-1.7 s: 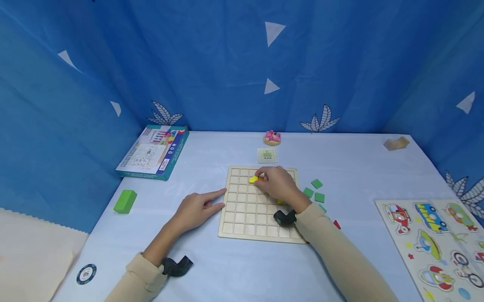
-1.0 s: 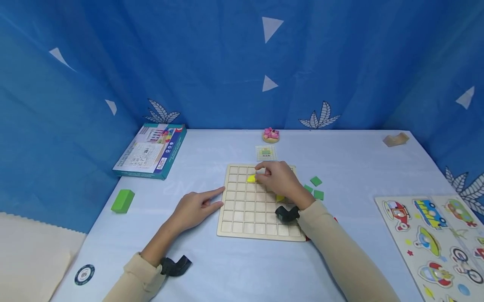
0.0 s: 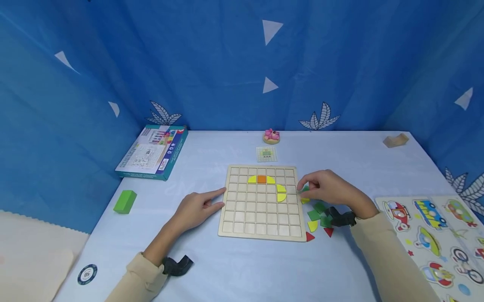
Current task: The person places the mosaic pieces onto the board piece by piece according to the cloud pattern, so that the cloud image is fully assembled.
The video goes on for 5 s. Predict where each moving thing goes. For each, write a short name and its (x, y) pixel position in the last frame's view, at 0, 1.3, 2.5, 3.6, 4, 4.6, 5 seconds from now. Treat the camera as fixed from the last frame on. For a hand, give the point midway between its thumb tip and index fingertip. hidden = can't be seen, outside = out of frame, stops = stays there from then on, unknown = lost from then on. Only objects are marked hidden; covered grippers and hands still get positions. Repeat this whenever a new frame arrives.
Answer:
yellow quarter-circle mosaic piece: (305, 200) (305, 198) (296, 195) (250, 190) (241, 187) stops
right hand: (300, 194) (305, 200) (297, 197) (250, 191) (241, 188) stops

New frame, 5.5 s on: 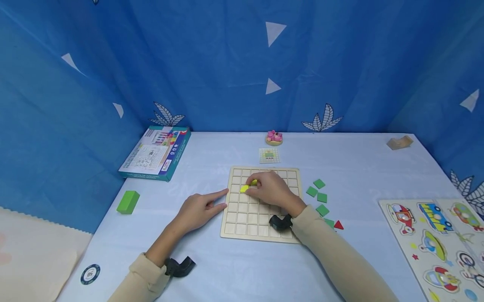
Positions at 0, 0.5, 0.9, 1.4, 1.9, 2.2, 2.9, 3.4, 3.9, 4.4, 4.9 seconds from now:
yellow quarter-circle mosaic piece: (316, 228) (316, 228) (316, 228) (316, 228) (316, 228) (315, 227) (315, 229) (313, 223) (296, 218) (278, 214) (261, 205)
right hand: (245, 190) (246, 189) (268, 183) (303, 209) (317, 231) (313, 231) (313, 233) (312, 229) (295, 223) (277, 219) (260, 211)

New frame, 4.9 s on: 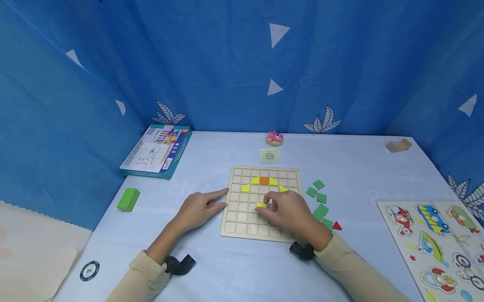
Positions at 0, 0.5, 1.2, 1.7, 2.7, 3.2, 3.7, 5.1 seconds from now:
yellow quarter-circle mosaic piece: (261, 205) (247, 198) stops
right hand: (260, 211) (246, 202) (242, 199) (243, 199) (243, 199) (245, 199) (269, 192) (322, 185)

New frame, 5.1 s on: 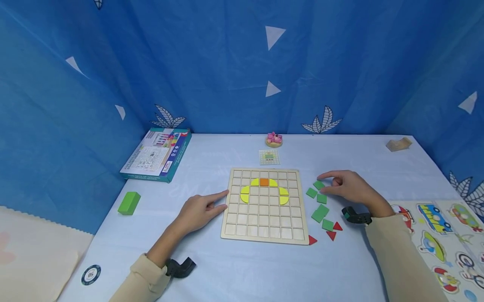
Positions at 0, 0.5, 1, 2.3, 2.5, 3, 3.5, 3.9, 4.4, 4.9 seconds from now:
green square mosaic piece: (318, 185) (319, 184) (315, 184) (280, 183) (274, 184) (263, 188) (256, 190) stops
right hand: (322, 186) (320, 186) (317, 185) (280, 187) (272, 188) (261, 191) (255, 192) stops

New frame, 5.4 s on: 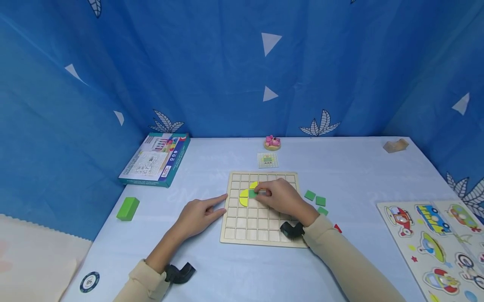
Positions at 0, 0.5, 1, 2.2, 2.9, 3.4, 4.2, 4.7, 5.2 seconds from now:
green square mosaic piece: (309, 195) (309, 195) (309, 195) (308, 190) (310, 183) (307, 183) (278, 192) (267, 194) (263, 194)
right hand: (254, 197) (277, 188) (309, 187) (308, 191) (313, 185) (310, 185) (279, 194) (267, 197) (264, 196)

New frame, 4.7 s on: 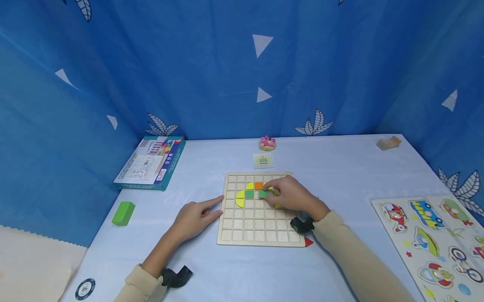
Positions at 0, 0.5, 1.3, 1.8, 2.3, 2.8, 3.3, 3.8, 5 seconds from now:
green square mosaic piece: (314, 200) (314, 200) (314, 200) (314, 200) (314, 200) (313, 200) (309, 192) (308, 191) (276, 193)
right hand: (263, 197) (260, 197) (265, 191) (295, 190) (312, 199) (315, 202) (311, 194) (311, 194) (276, 197)

